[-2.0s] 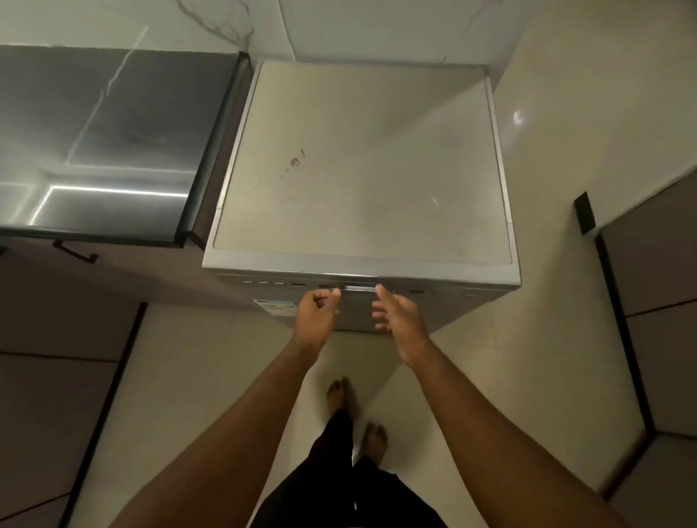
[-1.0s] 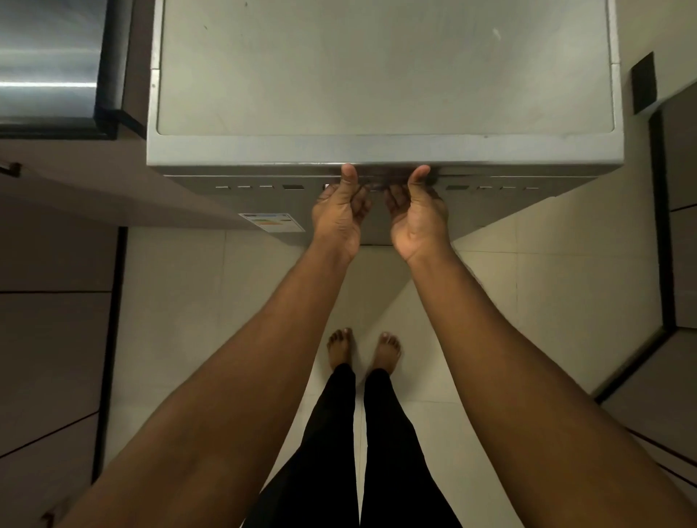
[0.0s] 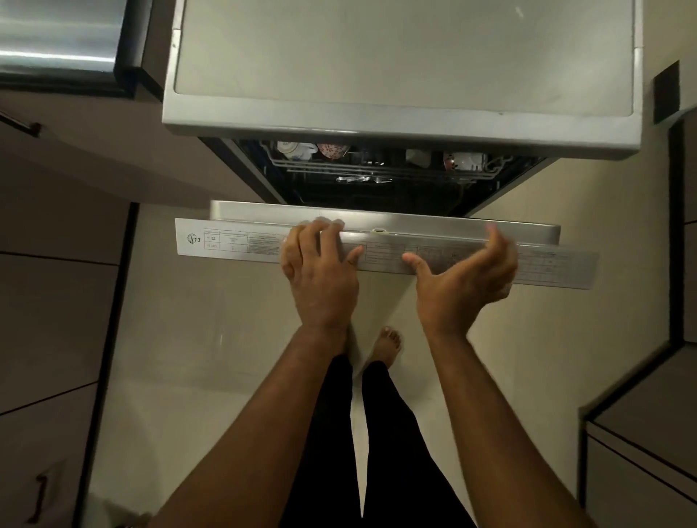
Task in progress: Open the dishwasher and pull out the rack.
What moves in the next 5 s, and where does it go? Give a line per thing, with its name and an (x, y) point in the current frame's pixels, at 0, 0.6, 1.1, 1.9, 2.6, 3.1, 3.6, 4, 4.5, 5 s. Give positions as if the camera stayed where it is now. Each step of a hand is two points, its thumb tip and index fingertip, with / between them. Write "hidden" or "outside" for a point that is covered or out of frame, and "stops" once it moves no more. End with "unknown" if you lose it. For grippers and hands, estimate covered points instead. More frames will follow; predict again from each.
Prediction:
silver dishwasher door: (383, 237) (376, 264) (371, 288) (368, 329) (364, 335) (363, 335) (362, 340) (363, 331) (363, 323) (365, 311)
left hand: (362, 246)/(336, 225) (351, 287)/(340, 271) (351, 340)/(340, 322) (332, 410)/(335, 390) (325, 429)/(334, 406) (332, 430)/(335, 410) (337, 427)/(337, 404) (334, 423)/(338, 401) (334, 415)/(340, 400) (343, 427)/(343, 398)
right hand: (405, 250)/(489, 231) (398, 295)/(419, 278) (394, 350)/(409, 329) (401, 424)/(399, 392) (384, 431)/(391, 410) (383, 435)/(385, 412) (379, 432)/(382, 407) (379, 426)/(380, 404) (379, 419)/(377, 406) (379, 417)/(377, 411)

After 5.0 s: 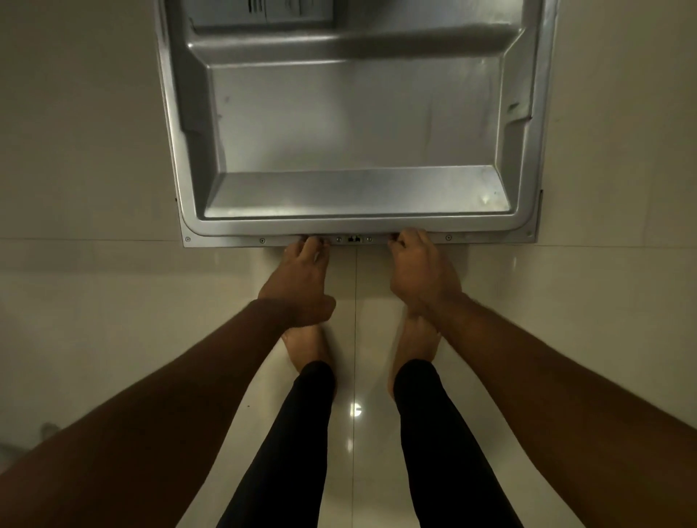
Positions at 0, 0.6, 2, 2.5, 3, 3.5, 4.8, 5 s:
left hand: (331, 294)/(326, 242) (338, 207)/(330, 152) outside outside outside outside (264, 34)/outside (260, 63)/(265, 4)
right hand: (406, 268)/(400, 257) (402, 212)/(398, 170) outside outside outside outside (428, 34)/outside (429, 66)/outside

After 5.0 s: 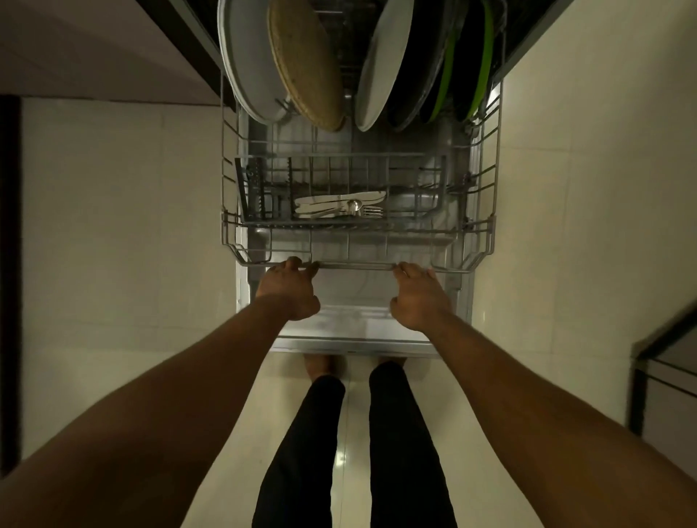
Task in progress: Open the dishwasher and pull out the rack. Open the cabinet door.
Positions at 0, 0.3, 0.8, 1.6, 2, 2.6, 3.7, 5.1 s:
wire dishwasher rack with plates and cutlery: (359, 133) (357, 151) (356, 187) (360, 177) stops
left hand: (313, 298)/(315, 258) (314, 316)/(314, 275) (313, 340)/(312, 304) (296, 299)/(295, 255) (315, 210)/(304, 156) outside (304, 3)/outside (295, 176)/(295, 93)
right hand: (394, 297)/(397, 258) (393, 313)/(396, 275) (393, 343)/(393, 308) (403, 309)/(406, 273) (415, 199)/(421, 148) outside (479, 49)/outside (471, 162)/(488, 98)

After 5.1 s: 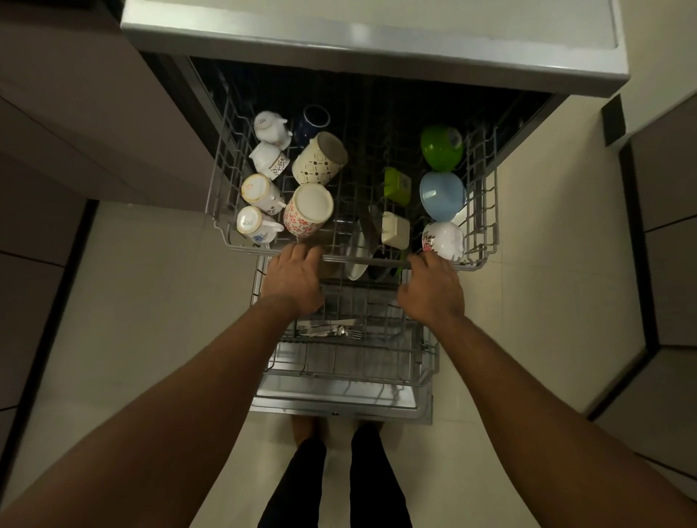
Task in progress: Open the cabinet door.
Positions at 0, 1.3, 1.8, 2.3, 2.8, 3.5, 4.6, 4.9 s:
wire dishwasher rack with cups and bowls: (354, 163) (351, 214) (352, 232) (355, 242) (351, 247) stops
left hand: (317, 288)/(320, 248) (306, 335)/(308, 337) (307, 355)/(310, 356) (307, 374)/(306, 373) (301, 378)/(302, 379) (290, 413)/(292, 378) outside outside
right hand: (404, 286)/(412, 256) (400, 344)/(399, 347) (403, 369)/(404, 367) (407, 382)/(405, 381) (401, 389)/(399, 391) (401, 396)/(406, 368) (72, 248)/(110, 172) outside

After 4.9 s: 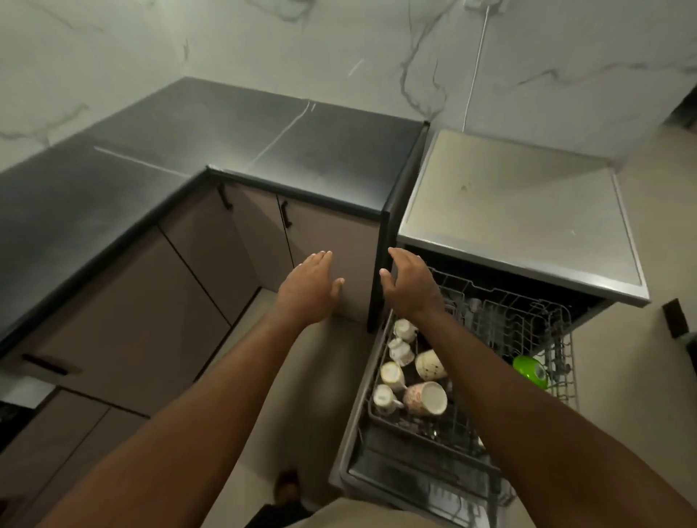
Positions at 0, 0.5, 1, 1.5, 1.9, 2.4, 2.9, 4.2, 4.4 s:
left hand: (341, 276)/(327, 246) (280, 199)/(272, 170) (305, 71)/(295, 29) outside outside outside outside outside outside
right hand: (383, 271)/(393, 250) (329, 190)/(346, 169) (351, 50)/(370, 27) outside outside outside outside outside outside

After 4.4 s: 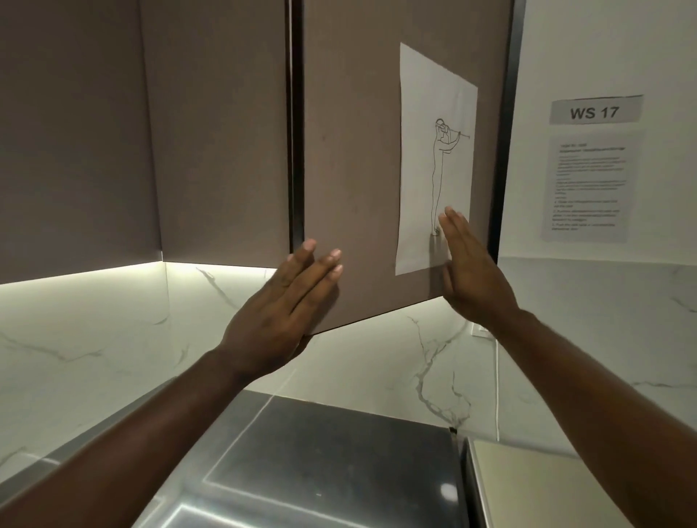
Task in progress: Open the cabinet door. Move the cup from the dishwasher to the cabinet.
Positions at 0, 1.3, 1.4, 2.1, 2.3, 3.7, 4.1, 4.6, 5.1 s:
brown cabinet door with a taped drawing: (414, 142) (537, 139) (568, 139) (628, 135) (620, 137) hidden hidden hidden hidden
left hand: (313, 302)/(332, 259) (539, 357)/(535, 258) (561, 340)/(574, 253) outside outside outside outside outside outside
right hand: (439, 259)/(442, 216) (573, 214)/(620, 111) (623, 212)/(673, 108) outside outside outside unknown

